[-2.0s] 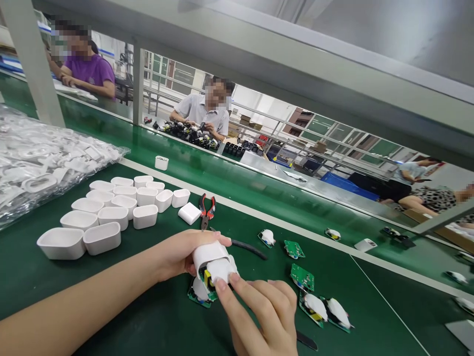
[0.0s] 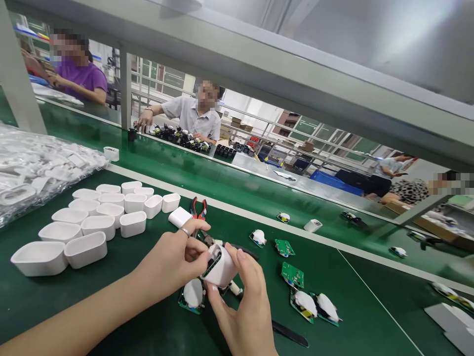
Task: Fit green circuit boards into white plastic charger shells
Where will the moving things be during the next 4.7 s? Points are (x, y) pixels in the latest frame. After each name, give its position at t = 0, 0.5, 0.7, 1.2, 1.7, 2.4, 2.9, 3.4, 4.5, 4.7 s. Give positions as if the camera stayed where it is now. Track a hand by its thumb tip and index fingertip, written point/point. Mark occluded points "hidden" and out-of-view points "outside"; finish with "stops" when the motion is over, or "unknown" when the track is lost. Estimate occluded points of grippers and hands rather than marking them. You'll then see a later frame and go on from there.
white plastic charger shell: (221, 267) (208, 201) (220, 177) (195, 171) stops
green circuit board with white pad: (213, 261) (226, 216) hidden hidden hidden hidden hidden hidden hidden hidden
white plastic charger shell: (133, 223) (133, 223) (128, 218) (152, 241) (177, 266) (192, 259) (200, 247) (227, 199) (204, 244) (205, 243)
green circuit board with white pad: (193, 296) (193, 296) (193, 296) (193, 296) (193, 292) (252, 250) (255, 243) (272, 233) (252, 249) (254, 252)
left hand: (207, 256)/(209, 234) (186, 229)/(195, 224) (153, 214)/(163, 208) (159, 248)/(187, 237) (174, 269)/(180, 236) (188, 276)/(193, 256) (212, 267)/(209, 247) (232, 198)/(229, 194) (210, 269)/(220, 229) (216, 253)/(218, 236)
right hand: (219, 280)/(234, 248) (222, 222)/(228, 199) (229, 180)/(232, 178) (208, 192)/(209, 190) (192, 318)/(192, 282) (254, 237)/(242, 239) (254, 240)/(248, 240) (277, 237)/(274, 230) (258, 259)/(258, 229) (254, 263)/(261, 235)

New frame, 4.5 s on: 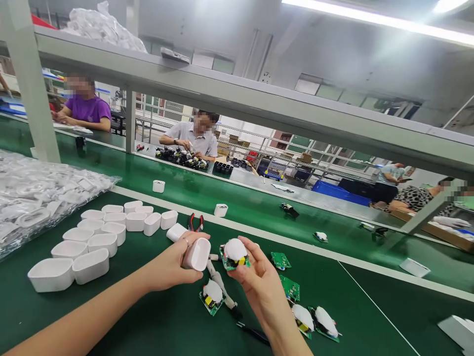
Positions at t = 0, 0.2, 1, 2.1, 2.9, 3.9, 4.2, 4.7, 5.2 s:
white plastic charger shell: (197, 254) (195, 251) (197, 257) (201, 264) (201, 271) (205, 263) (202, 264) (195, 269) (195, 267)
green circuit board with white pad: (235, 254) (234, 254) (214, 267) (205, 267) (203, 276) (202, 265) (201, 265) (195, 271) (199, 271)
left hand: (201, 276)/(210, 240) (204, 259)/(209, 246) (199, 243)/(208, 246) (204, 244)/(217, 253) (209, 251)/(217, 262) (196, 267)/(206, 269) (194, 264)/(200, 271) (193, 260)/(190, 273) (196, 255)/(199, 271)
right hand: (239, 261)/(242, 237) (233, 264)/(243, 241) (217, 281)/(224, 256) (206, 285)/(212, 257) (206, 287)/(203, 266) (212, 281)/(217, 249) (211, 279)/(219, 248) (205, 285)/(212, 252) (204, 286)/(217, 249)

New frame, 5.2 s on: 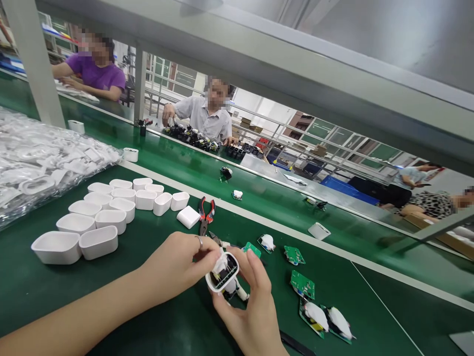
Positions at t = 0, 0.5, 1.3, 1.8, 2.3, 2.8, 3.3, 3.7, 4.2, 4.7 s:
white plastic charger shell: (222, 272) (237, 266) (203, 156) stops
green circuit board with white pad: (222, 273) (235, 266) hidden hidden hidden hidden hidden hidden hidden hidden
white plastic charger shell: (162, 204) (162, 204) (162, 204) (162, 204) (162, 204) (169, 193) (199, 224) (205, 265) (207, 240) (208, 235)
green circuit board with white pad: (237, 195) (237, 195) (237, 195) (237, 195) (237, 195) (182, 133) (259, 209) (276, 227) (263, 227) (247, 235)
left hand: (216, 251)/(218, 269) (213, 270)/(247, 262) (209, 242)/(219, 250) (221, 253)/(212, 274) (188, 220)/(191, 206) (169, 207)/(173, 196) (195, 223)/(197, 227) (212, 242)/(208, 234) (207, 254)/(217, 223) (202, 240)/(203, 230)
right hand: (223, 284)/(245, 249) (230, 278)/(258, 245) (256, 172)/(260, 169) unknown

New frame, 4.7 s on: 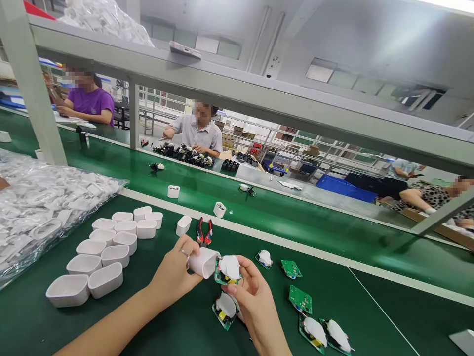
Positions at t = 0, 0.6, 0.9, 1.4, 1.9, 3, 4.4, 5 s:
white plastic charger shell: (203, 262) (202, 271) (203, 275) (205, 278) (205, 278) (206, 278) (235, 202) (213, 207)
green circuit board with white pad: (228, 270) (215, 282) (210, 284) (213, 288) (212, 292) (208, 286) hidden hidden
left hand: (198, 268)/(198, 258) (196, 272)/(215, 253) (199, 273)/(215, 261) (203, 273)/(218, 265) (203, 275)/(218, 264) (214, 285)/(217, 265) (198, 270)/(205, 260) (149, 228)/(150, 228)
right hand: (227, 281)/(234, 258) (215, 295)/(225, 275) (212, 297)/(220, 279) (212, 298)/(221, 282) (212, 295)/(217, 282) (206, 299)/(211, 279) (234, 196)/(238, 192) (247, 254)/(244, 250)

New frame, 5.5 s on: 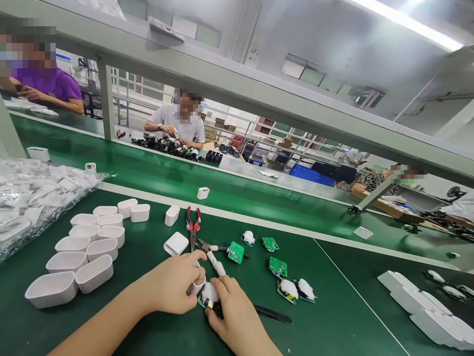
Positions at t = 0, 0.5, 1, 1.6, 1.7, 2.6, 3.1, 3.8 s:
white plastic charger shell: (199, 278) (196, 261) (199, 241) (199, 240) (199, 242) (204, 246) (216, 247) (216, 247)
green circuit board with white pad: (210, 296) (229, 277) (222, 240) (212, 245) (210, 246) (207, 249) (206, 250) (203, 249)
left hand: (192, 289)/(197, 292) (192, 273)/(202, 255) (198, 254)/(204, 230) (196, 252)/(206, 231) (197, 253)/(207, 232) (199, 261)/(208, 235) (208, 273)/(211, 237) (194, 248)/(205, 250)
right hand: (215, 307)/(207, 279) (227, 288)/(225, 266) (221, 248)/(225, 228) (216, 259)/(217, 241) (215, 259)/(215, 240) (211, 259)/(210, 242) (208, 266)/(207, 247) (211, 261)/(211, 235)

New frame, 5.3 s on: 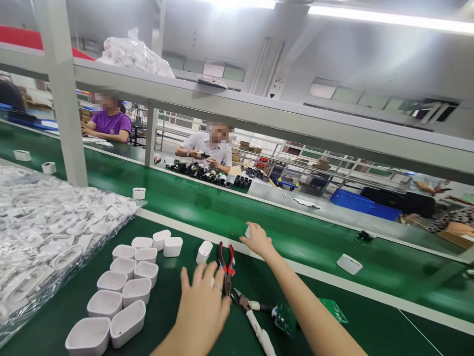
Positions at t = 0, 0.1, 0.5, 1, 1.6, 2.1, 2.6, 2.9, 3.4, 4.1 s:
white plastic charger shell: (250, 232) (259, 253) stops
white plastic charger shell: hidden (216, 294) (235, 338) (242, 339) (247, 345) (246, 338) (242, 329) (258, 329) (245, 341) (249, 353)
green circuit board with white pad: (284, 317) (284, 317) (282, 328) (296, 295) (291, 311) (281, 320) (279, 339) (280, 338) (270, 352) outside
left hand: (224, 297)/(224, 271) (212, 295)/(213, 277) (228, 314)/(230, 316) (238, 296)/(244, 317) outside/(246, 320) outside/(248, 310) (261, 355)/(236, 299) (251, 341)/(245, 310) (237, 329)/(249, 318) (240, 330)/(248, 320)
right hand: (243, 235)/(246, 226) (248, 247)/(249, 239) (296, 347)/(287, 301) (301, 293)/(285, 282) (303, 322)/(287, 310) (292, 340)/(288, 302) outside/(280, 314) outside/(281, 312) outside/(281, 334) outside/(274, 348)

